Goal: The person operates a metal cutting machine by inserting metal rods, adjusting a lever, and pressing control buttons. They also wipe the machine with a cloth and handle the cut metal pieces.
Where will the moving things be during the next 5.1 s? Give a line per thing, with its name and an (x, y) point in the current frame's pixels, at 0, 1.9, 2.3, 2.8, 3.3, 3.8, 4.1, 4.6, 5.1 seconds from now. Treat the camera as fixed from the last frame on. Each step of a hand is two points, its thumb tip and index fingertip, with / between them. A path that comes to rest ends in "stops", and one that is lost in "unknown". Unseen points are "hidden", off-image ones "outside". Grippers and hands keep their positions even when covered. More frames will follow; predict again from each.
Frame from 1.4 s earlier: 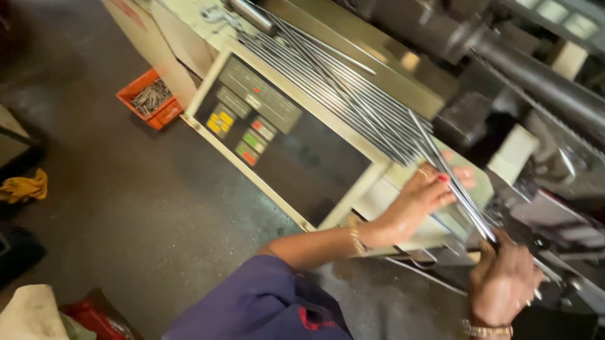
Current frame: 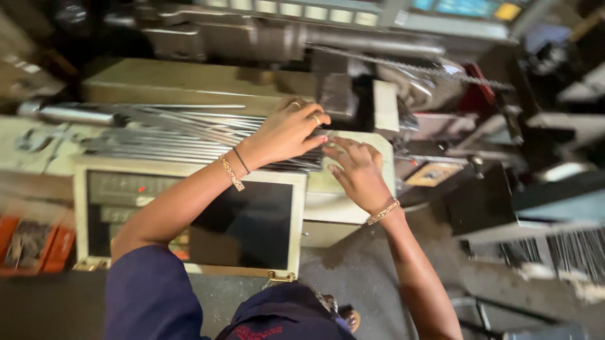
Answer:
left hand: (322, 140)/(323, 124) outside outside outside outside outside outside outside outside

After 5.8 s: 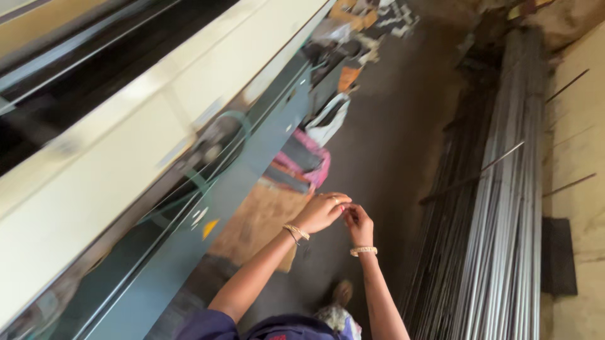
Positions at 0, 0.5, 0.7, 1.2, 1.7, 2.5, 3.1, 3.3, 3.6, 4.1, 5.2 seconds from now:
left hand: (341, 207)/(347, 200) (389, 101)/(393, 93) (393, 75)/(395, 68) outside outside outside outside outside outside outside outside
right hand: (347, 213)/(346, 206) (392, 110)/(389, 108) (394, 82)/(391, 79) (432, 0)/outside outside outside outside outside outside outside outside

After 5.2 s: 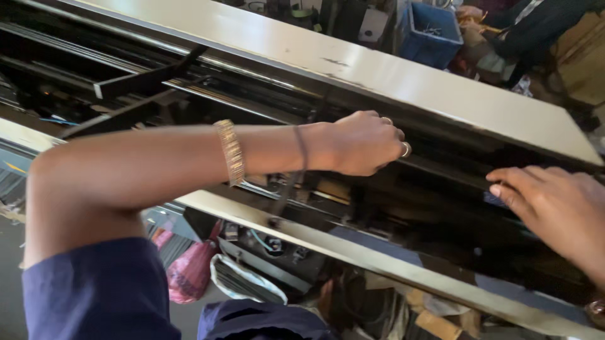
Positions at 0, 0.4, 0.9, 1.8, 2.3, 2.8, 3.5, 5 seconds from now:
long steel rod: hidden (374, 132) (350, 122) (341, 117) (394, 133) (446, 150) (432, 141) (491, 151)
left hand: (376, 157)/(391, 152) (378, 148)/(384, 140) (357, 127)/(354, 128) (350, 123)/(344, 124) (400, 138)/(396, 137) (458, 155)/(452, 152) (438, 145)/(434, 144) (490, 157)/(488, 155)
right hand: (492, 191)/(496, 179) (503, 209)/(502, 196) (552, 263)/(548, 246) outside outside outside outside outside

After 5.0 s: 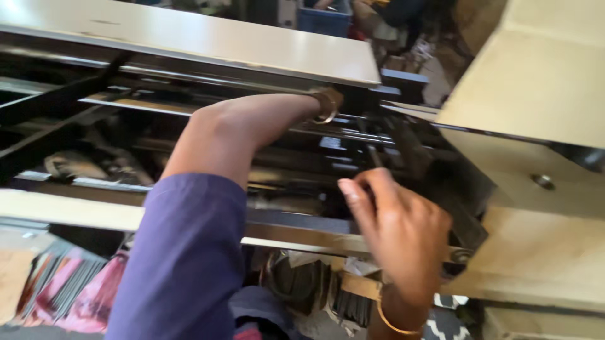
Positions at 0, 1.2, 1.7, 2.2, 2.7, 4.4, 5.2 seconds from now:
long steel rod: (331, 106) (252, 114) hidden hidden hidden hidden hidden
left hand: (331, 111)/(331, 110) (254, 129)/(258, 113) outside outside outside outside outside
right hand: (343, 181)/(365, 187) (381, 174)/(386, 180) unknown

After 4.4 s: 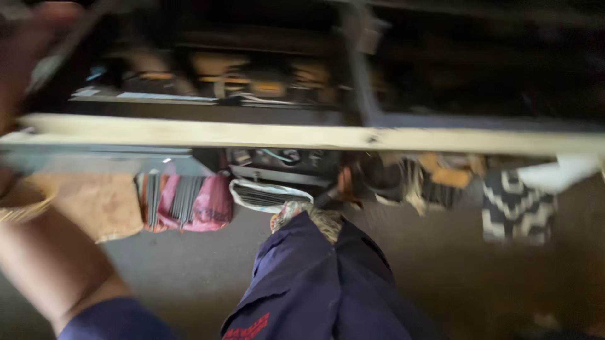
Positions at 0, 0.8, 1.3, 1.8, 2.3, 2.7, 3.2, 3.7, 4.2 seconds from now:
left hand: (101, 40)/(73, 31) outside (581, 240)/outside (504, 221)/(527, 201) (227, 243)/(213, 225) (57, 278)/(26, 266) outside outside outside

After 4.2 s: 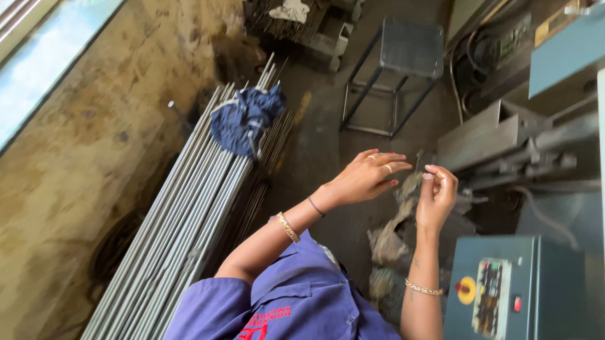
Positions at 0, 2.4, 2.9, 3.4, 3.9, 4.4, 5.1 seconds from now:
chrome crank handle: hidden (579, 63) (579, 54) (562, 71) (561, 66) (573, 68) (559, 74)
left hand: (395, 184)/(409, 165) outside outside outside outside outside outside
right hand: (429, 174)/(431, 170) (597, 53)/outside outside (588, 72)/outside (587, 69)/outside (566, 68)/(594, 68) (555, 68)/(560, 77)

